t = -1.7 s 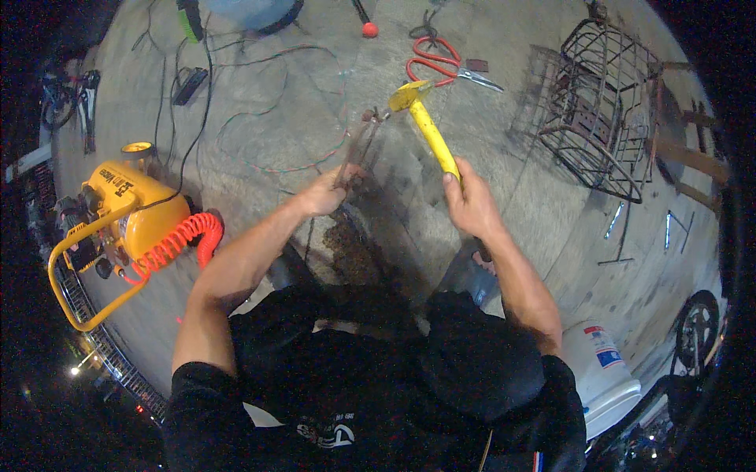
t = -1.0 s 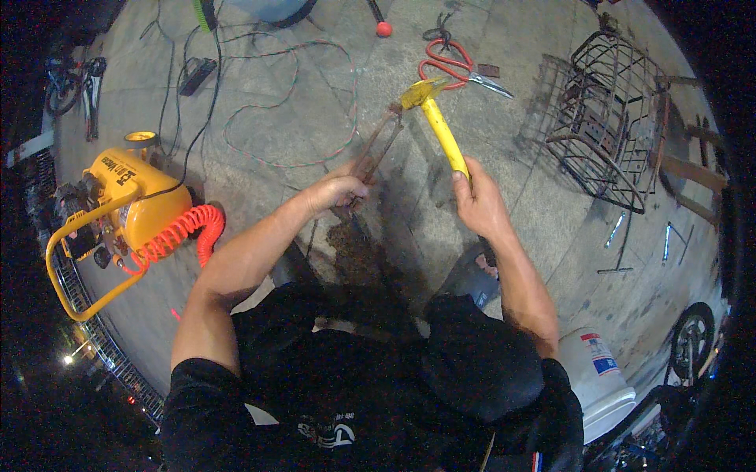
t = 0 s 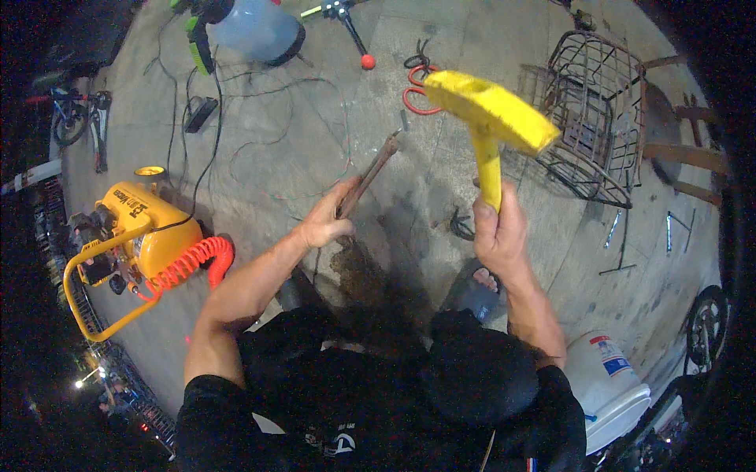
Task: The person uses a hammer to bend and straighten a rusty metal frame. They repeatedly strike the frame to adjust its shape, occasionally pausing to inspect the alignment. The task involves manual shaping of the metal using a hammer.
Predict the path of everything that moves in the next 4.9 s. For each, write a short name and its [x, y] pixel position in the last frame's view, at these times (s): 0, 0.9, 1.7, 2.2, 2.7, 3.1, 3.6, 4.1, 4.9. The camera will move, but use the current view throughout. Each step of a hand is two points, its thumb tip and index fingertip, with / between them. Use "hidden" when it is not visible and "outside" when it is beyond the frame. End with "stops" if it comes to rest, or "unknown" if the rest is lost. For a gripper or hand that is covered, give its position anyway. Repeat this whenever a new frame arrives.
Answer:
yellow hammer with black grip: [489, 177] [466, 188] [497, 210] [502, 200] [510, 190] [505, 200] [489, 215] [496, 217] [483, 169]
rusty U-shaped metal frame: [367, 179] [367, 174] [396, 198] [412, 208] [418, 208] [387, 170] [390, 190] [409, 180] [399, 165]
left hand: [351, 226]/[354, 180] [354, 224]/[352, 167] [356, 220]/[366, 169] [365, 218]/[384, 179] [370, 227]/[389, 178] [365, 199]/[361, 150] [361, 205]/[372, 189] [386, 206]/[400, 181] [379, 187]/[389, 177]
right hand: [474, 204]/[479, 183] [470, 217]/[476, 206] [488, 230]/[487, 225] [472, 232]/[483, 211] [475, 219]/[490, 202] [488, 221]/[493, 213] [483, 233]/[485, 227] [490, 238]/[492, 224] [493, 207]/[485, 167]

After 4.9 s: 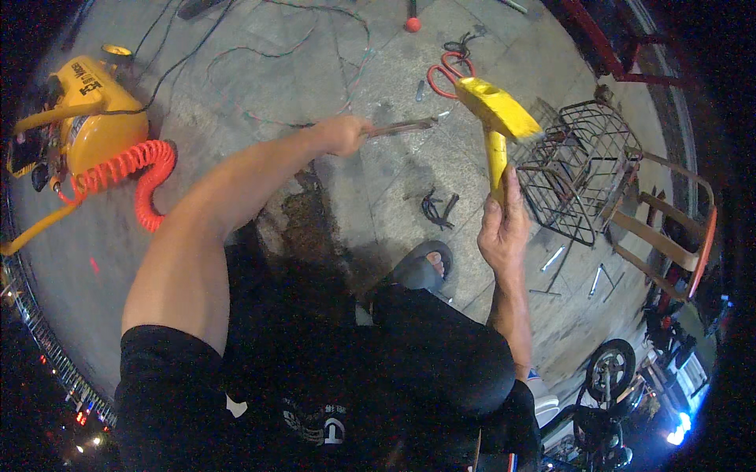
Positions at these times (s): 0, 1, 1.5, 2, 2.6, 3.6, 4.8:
yellow hammer with black grip: [497, 165] [505, 179] [478, 222] [482, 189] hidden [487, 192] [517, 186]
rusty U-shaped metal frame: [390, 129] [398, 115] [398, 124] [400, 136] [404, 146] [409, 148] [390, 118]
left hand: [361, 142]/[373, 136] [380, 133]/[380, 133] [372, 118]/[380, 124] [363, 120]/[365, 138] [361, 126]/[362, 146] [363, 127]/[342, 140] [342, 119]/[324, 131]
right hand: [489, 201]/[504, 165] [493, 210]/[511, 178] [471, 233]/[484, 212] [480, 201]/[481, 176] unknown

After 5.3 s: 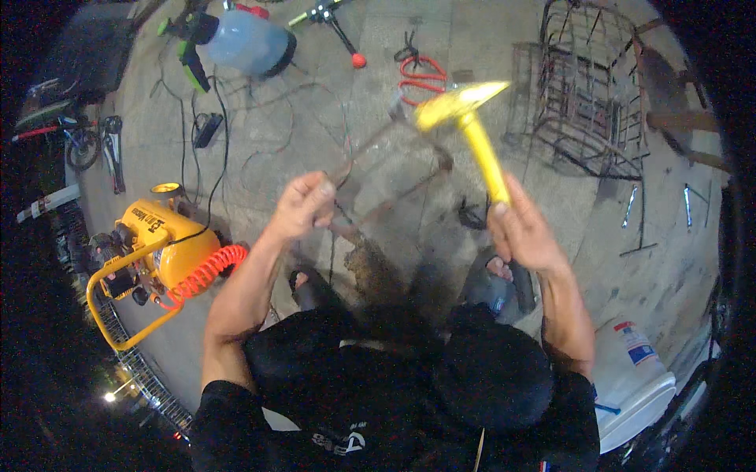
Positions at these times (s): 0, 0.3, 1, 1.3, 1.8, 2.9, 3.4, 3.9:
yellow hammer with black grip: [494, 177] [512, 169] [506, 178] [510, 190] stops
rusty U-shaped metal frame: [385, 176] [373, 165] [407, 179] [410, 184] [420, 178] [434, 173] [437, 171] [446, 183]
left hand: [332, 186]/[324, 202] [323, 176]/[316, 194] [358, 196]/[346, 209] [359, 204]/[352, 214] [383, 229]/[376, 212] [402, 229]/[409, 214] [402, 228]/[409, 215] [404, 217]/[403, 223]
right hand: [496, 205]/[495, 168] [509, 188]/[519, 153] [512, 175]/[513, 166] [484, 175]/[486, 159] [495, 173]/[492, 147] [513, 166]/[508, 134] [517, 171]/[520, 127] [498, 163]/[502, 141]

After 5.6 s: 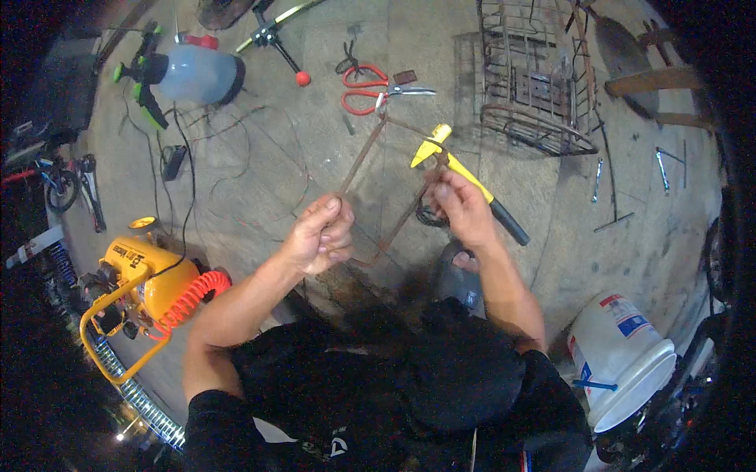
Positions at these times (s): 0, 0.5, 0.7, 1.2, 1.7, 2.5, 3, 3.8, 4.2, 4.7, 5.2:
yellow hammer with black grip: [475, 184] [475, 184] [475, 184] [492, 176] [474, 208] [472, 219] [473, 226] [443, 203] [418, 193] [413, 190] [423, 180]
rusty U-shaped metal frame: [386, 190] [379, 98] [373, 114] [252, 139] [263, 138] [249, 118] [329, 165] [326, 158] [313, 159] stops
left hand: [332, 198]/[343, 217] [376, 182]/[309, 89] [379, 186]/[319, 105] [224, 193]/[298, 155] [236, 163]/[297, 154] [225, 161]/[289, 129] [313, 178]/[344, 168] [296, 137]/[307, 140] [298, 135]/[303, 136] [301, 133]/[305, 132] [306, 133]/[308, 135]
right hand: [435, 186]/[430, 175] [420, 116]/[420, 110] [403, 132]/[402, 118] [496, 199]/[511, 186] [469, 235]/[474, 223] [469, 231]/[477, 210] [473, 245]/[480, 218] [436, 228]/[448, 212] [414, 209]/[425, 197] [410, 205]/[423, 199] [423, 196]/[437, 191]

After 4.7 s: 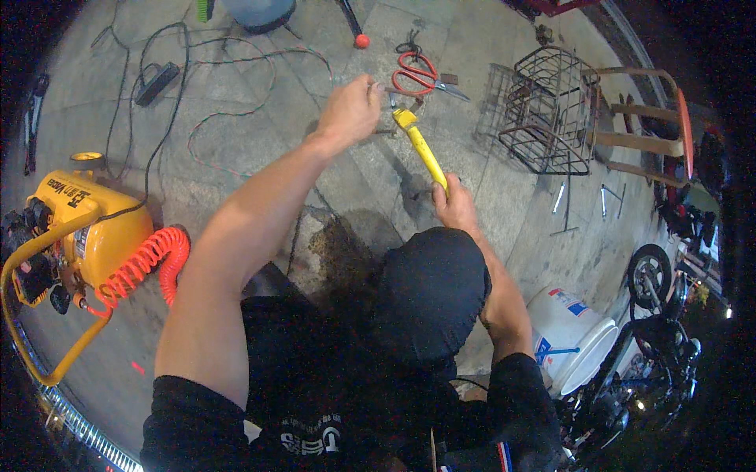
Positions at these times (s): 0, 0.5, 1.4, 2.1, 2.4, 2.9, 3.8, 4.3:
yellow hammer with black grip: [436, 172] [441, 167] [451, 189] [460, 187] [462, 196] [460, 170] [496, 148] [521, 141]
rusty U-shaped metal frame: [371, 117] [379, 117] [376, 123] [374, 164] [383, 160] [382, 136] stops
left hand: [379, 87]/[372, 88] [388, 88]/[378, 92] [375, 137]/[384, 80] [373, 203]/[359, 183] [374, 200]/[368, 193] [371, 160]/[364, 169] [366, 158]/[358, 163] [361, 162]/[354, 171]
right hand: [434, 185]/[442, 183] [440, 180]/[450, 179] [448, 204]/[450, 209] [452, 203]/[452, 209] [455, 215]/[454, 219] [455, 189]/[456, 192] [482, 163]/[483, 167] [502, 162]/[498, 167]

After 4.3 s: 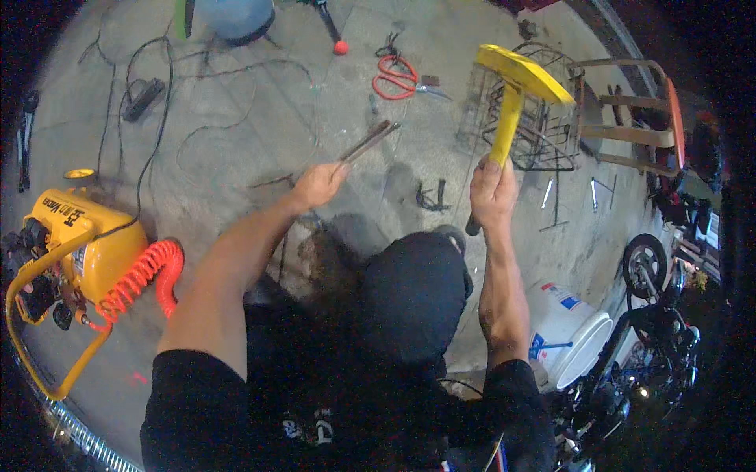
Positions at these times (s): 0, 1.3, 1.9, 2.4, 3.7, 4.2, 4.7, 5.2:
yellow hammer with black grip: [502, 142] [454, 221] stops
rusty U-shaped metal frame: [363, 146] [503, 69] [510, 143] [507, 146] [511, 127] [511, 137] [508, 140] [504, 144]
left hand: [345, 168]/[339, 177] [395, 48]/[416, 88] [430, 105]/[433, 147] [426, 108]/[430, 149] [453, 179]/[449, 164] [455, 185]/[453, 170] stops
right hand: [484, 163]/[480, 168] [440, 239]/[449, 229] [433, 249]/[438, 239] stops

